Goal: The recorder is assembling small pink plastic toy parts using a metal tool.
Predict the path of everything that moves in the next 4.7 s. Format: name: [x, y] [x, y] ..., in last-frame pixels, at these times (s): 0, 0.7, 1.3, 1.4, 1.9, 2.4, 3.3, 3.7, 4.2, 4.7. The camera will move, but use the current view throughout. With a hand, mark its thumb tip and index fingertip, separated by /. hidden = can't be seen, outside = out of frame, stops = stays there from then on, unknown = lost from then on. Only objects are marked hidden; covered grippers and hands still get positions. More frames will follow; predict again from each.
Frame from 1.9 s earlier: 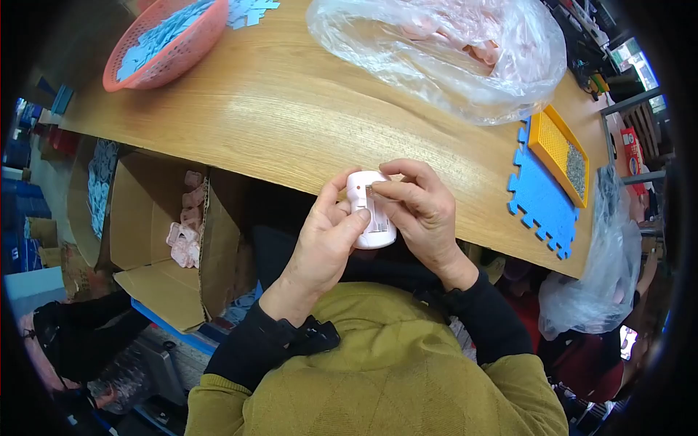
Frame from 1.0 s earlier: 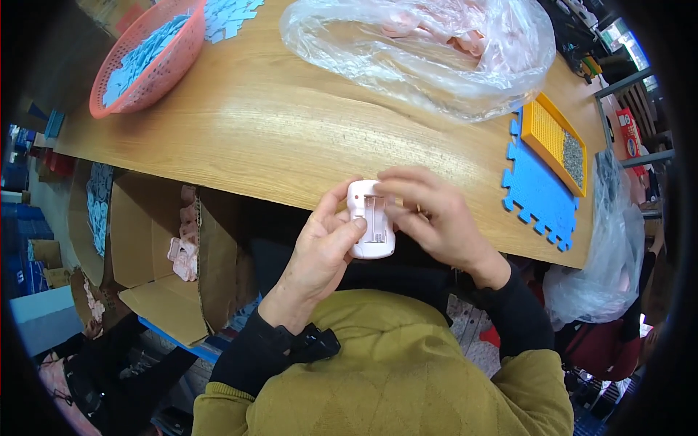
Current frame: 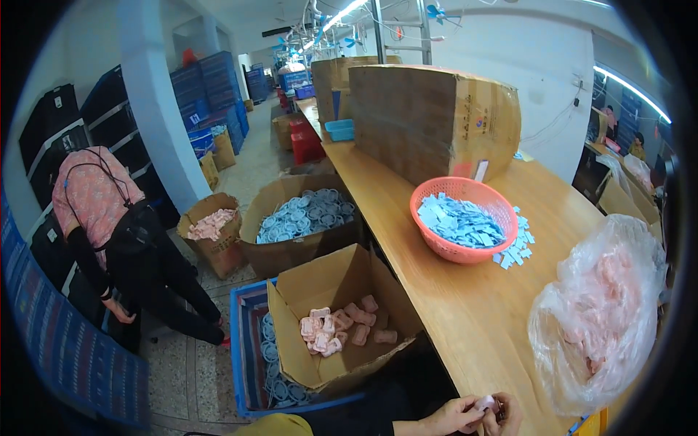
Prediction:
pink plastic toy casing: [486, 404] [380, 330] [332, 314] [336, 323] hidden hidden hidden hidden hidden hidden
pink plastic toy casing: hidden hidden hidden hidden [556, 382] [545, 397] [522, 378] [476, 401] [445, 409] [451, 422]
thin metal tool: hidden hidden hidden hidden [559, 380] [549, 399] hidden hidden hidden hidden
left hand: [482, 412]/[489, 404] [378, 329]/[385, 321] [331, 309]/[325, 294] [327, 314]/[316, 290] [459, 375]/[476, 362] [547, 386]/[557, 382] [520, 371]/[529, 369] [485, 402]/[494, 393] [457, 402]/[467, 399] [467, 409]/[476, 408]
right hand: [489, 409]/[497, 394] [558, 371]/[560, 367] [570, 320]/[581, 308] [565, 321]/[575, 313] [550, 385]/[560, 374] [536, 404]/[559, 384] [532, 392]/[546, 370] [497, 399]/[498, 381] [460, 398]/[465, 389] [465, 412]/[468, 397]

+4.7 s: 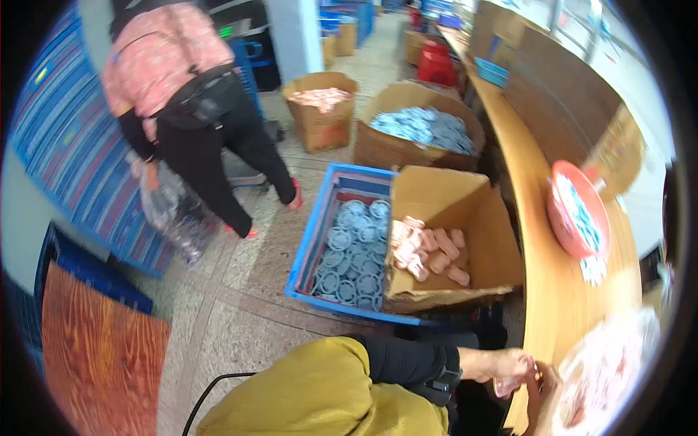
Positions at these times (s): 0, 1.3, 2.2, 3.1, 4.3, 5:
pink plastic toy casing: [510, 378] [527, 413] [531, 403] [527, 403] [534, 418] [533, 417]
thin metal tool: hidden [533, 411] [541, 398] [535, 391] [551, 425] [532, 419]
left hand: [527, 371]/[531, 374] [548, 395]/[541, 409] [549, 384]/[543, 400] [546, 384]/[537, 401] [555, 406]/[546, 416] [548, 402]/[544, 411]
right hand: [530, 372]/[537, 359] [533, 418]/[542, 412] [540, 403]/[544, 402] [537, 400]/[544, 396] [547, 423]/[549, 423] [529, 428]/[544, 419]

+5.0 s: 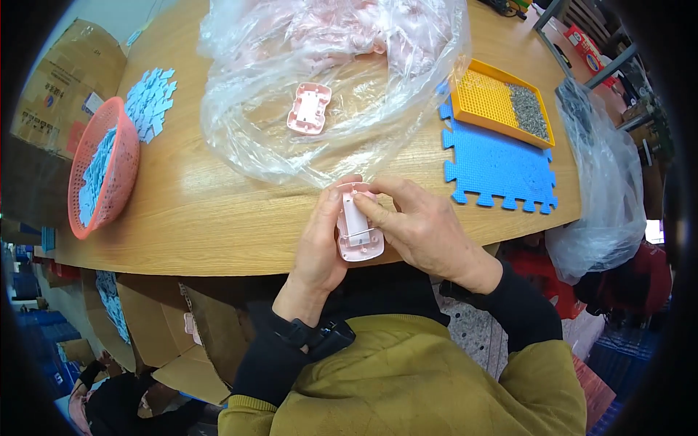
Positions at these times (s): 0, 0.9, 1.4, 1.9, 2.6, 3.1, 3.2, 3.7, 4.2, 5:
pink plastic toy casing: [359, 222] [354, 206] [331, 205] [326, 197] [308, 229] [306, 238] [305, 239] [289, 245] [281, 245] [298, 245]
thin metal tool: [361, 233] [400, 219] [391, 217] [380, 215] [318, 213] [319, 218] [319, 219] [319, 224] [301, 225] [301, 198]
small metal battery contact: hidden hidden hidden hidden [312, 210] [307, 214] [306, 215] [300, 219] [285, 220] [303, 219]
left hand: [332, 190]/[357, 176] [341, 190]/[343, 166] [301, 190]/[311, 168] [295, 203]/[308, 164] [275, 209]/[303, 182] [281, 218]/[294, 188] [278, 220]/[295, 189] [270, 218]/[282, 195] [287, 226]/[283, 220] [283, 243]/[278, 186]
right hand: [383, 224]/[366, 199] [376, 220]/[374, 201] [354, 242]/[345, 209] [340, 228]/[345, 183] [357, 234]/[327, 205] [337, 236]/[306, 210] [336, 236]/[303, 210] [333, 231]/[301, 218] [312, 238]/[285, 223] [311, 221]/[308, 212]

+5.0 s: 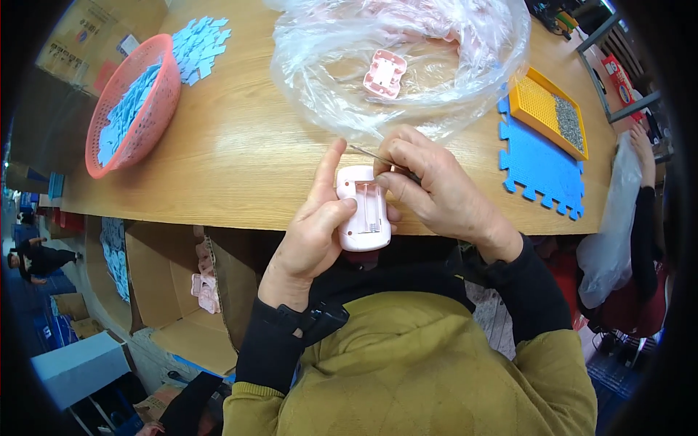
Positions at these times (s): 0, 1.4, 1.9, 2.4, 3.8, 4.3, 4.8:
pink plastic toy casing: [362, 208] [389, 201] [377, 204] [384, 221] [330, 219] [361, 246] [361, 246]
thin metal tool: [378, 158] [500, 153] [471, 144] [490, 170] hidden [388, 195] [370, 227]
small metal battery contact: [377, 180] [488, 162] [477, 174] [466, 186] hidden [371, 220] hidden
left hand: [352, 203]/[343, 146] [384, 191]/[375, 158] [371, 194]/[365, 152] [377, 213]/[371, 166] [350, 230]/[351, 233] [346, 243]/[334, 189] [346, 244]/[348, 196]
right hand: [387, 182]/[384, 174] [494, 165]/[490, 163] [480, 153]/[477, 145] [472, 186]/[467, 185] [383, 208]/[378, 207] [386, 218]/[384, 214] [380, 224]/[377, 215]

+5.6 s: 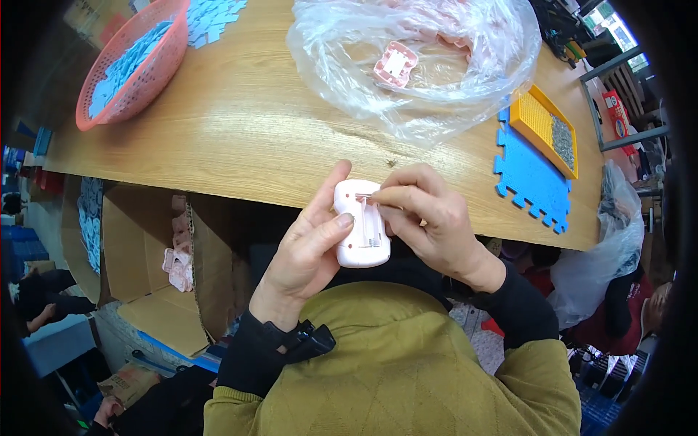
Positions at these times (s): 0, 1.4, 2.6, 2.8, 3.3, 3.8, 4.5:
pink plastic toy casing: [361, 223] [357, 230] [327, 205] [311, 201] [321, 193] [358, 193] [437, 196]
thin metal tool: [382, 205] [380, 204] [416, 144] [433, 149] [377, 146] [399, 153] [451, 170]
left hand: [348, 217]/[348, 169] [347, 221]/[350, 170] [315, 196]/[308, 154] [299, 193]/[292, 154] [316, 179]/[320, 142] [404, 168]/[409, 167] [434, 221]/[445, 205]
right hand: [387, 215]/[380, 195] [377, 211]/[384, 197] [408, 162]/[405, 156] [429, 163]/[428, 156] [397, 163]/[399, 159] [416, 198]/[424, 174] [430, 218]/[425, 206]

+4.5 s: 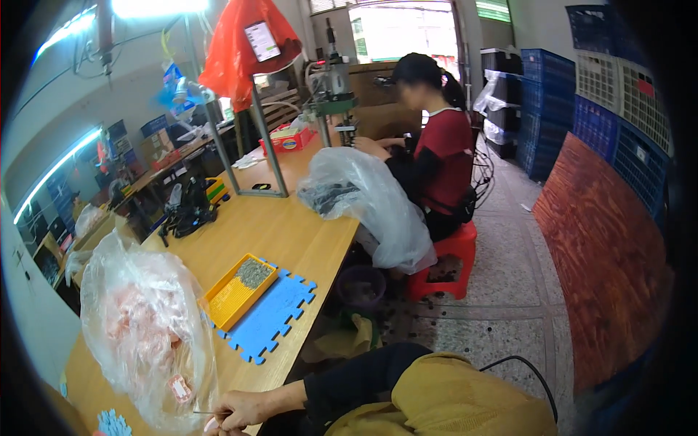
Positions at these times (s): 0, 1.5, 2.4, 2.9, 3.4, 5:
pink plastic toy casing: [212, 426] outside outside outside outside outside
thin metal tool: [207, 413] outside outside outside [222, 411] outside
left hand: [222, 431]/[221, 422] outside outside outside outside outside
right hand: [226, 430]/[226, 427] outside outside/[222, 435] outside [230, 414]/[226, 411] outside

